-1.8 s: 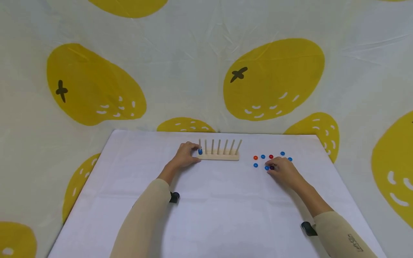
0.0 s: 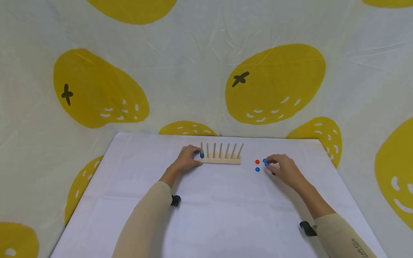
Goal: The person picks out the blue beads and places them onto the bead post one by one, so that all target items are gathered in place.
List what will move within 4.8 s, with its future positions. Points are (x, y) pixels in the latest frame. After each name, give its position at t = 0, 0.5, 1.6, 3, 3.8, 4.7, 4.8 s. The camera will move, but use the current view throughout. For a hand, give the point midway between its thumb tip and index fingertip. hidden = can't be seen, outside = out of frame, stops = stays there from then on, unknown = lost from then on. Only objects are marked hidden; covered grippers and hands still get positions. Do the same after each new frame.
blue ring bead: (266, 164) (256, 154) (215, 142) (201, 143) (201, 144) (202, 153) (202, 153)
right hand: (271, 165) (260, 156) (218, 144) (205, 145) (206, 146) (210, 142) (212, 141)

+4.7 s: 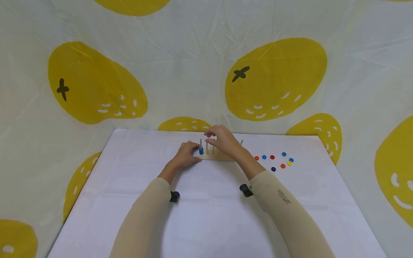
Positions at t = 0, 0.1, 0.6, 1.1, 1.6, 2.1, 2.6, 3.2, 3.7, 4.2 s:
blue ring bead: (257, 166) (257, 166) (257, 166) (257, 166) (257, 166) (257, 166) (257, 165) (255, 162) (248, 151) (235, 142)
right hand: (209, 139) (211, 138) (232, 140) (254, 155) (261, 162) (261, 167) (261, 168) (259, 162) (252, 152) (239, 144)

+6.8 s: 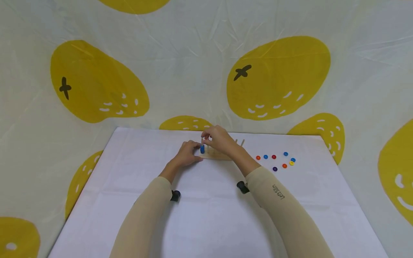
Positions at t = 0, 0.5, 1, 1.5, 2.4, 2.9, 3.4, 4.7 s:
blue ring bead: (266, 157) (266, 157) (266, 157) (266, 157) (266, 157) (266, 157) (265, 156) (258, 142)
right hand: (206, 141) (208, 139) (223, 137) (250, 139) (269, 155) (270, 157) (269, 158) (261, 143)

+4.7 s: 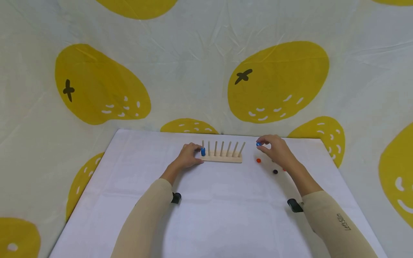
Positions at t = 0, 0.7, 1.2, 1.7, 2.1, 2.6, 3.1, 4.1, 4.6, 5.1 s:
blue ring bead: (259, 145) (239, 136) (223, 137) (210, 137) (203, 139) (203, 140) (203, 140) (203, 148) stops
right hand: (262, 146) (243, 138) (226, 139) (214, 139) (206, 140) (206, 142) (206, 142) (214, 138) (240, 141) (271, 149)

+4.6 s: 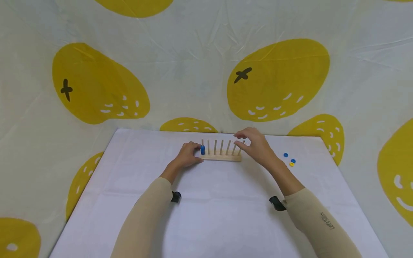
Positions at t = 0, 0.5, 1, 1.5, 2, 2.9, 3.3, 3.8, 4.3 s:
blue ring bead: (293, 161) (293, 161) (293, 161) (293, 161) (294, 161) (294, 161) (297, 159) (291, 151) (275, 145)
right hand: (239, 141) (270, 148) (295, 152) (300, 159) (298, 162) (299, 162) (301, 160) (295, 154) (278, 147)

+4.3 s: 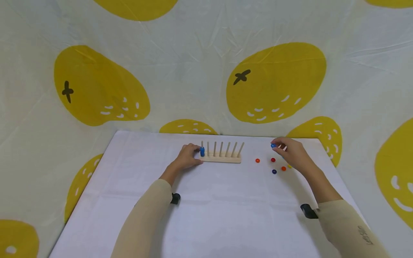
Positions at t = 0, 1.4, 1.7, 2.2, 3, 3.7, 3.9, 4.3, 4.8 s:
blue ring bead: (274, 145) (216, 137) (208, 138) (202, 140) (202, 142) (202, 147) stops
right hand: (277, 148) (219, 139) (212, 140) (205, 141) (206, 143) (208, 141) (213, 139) (230, 139) (260, 146)

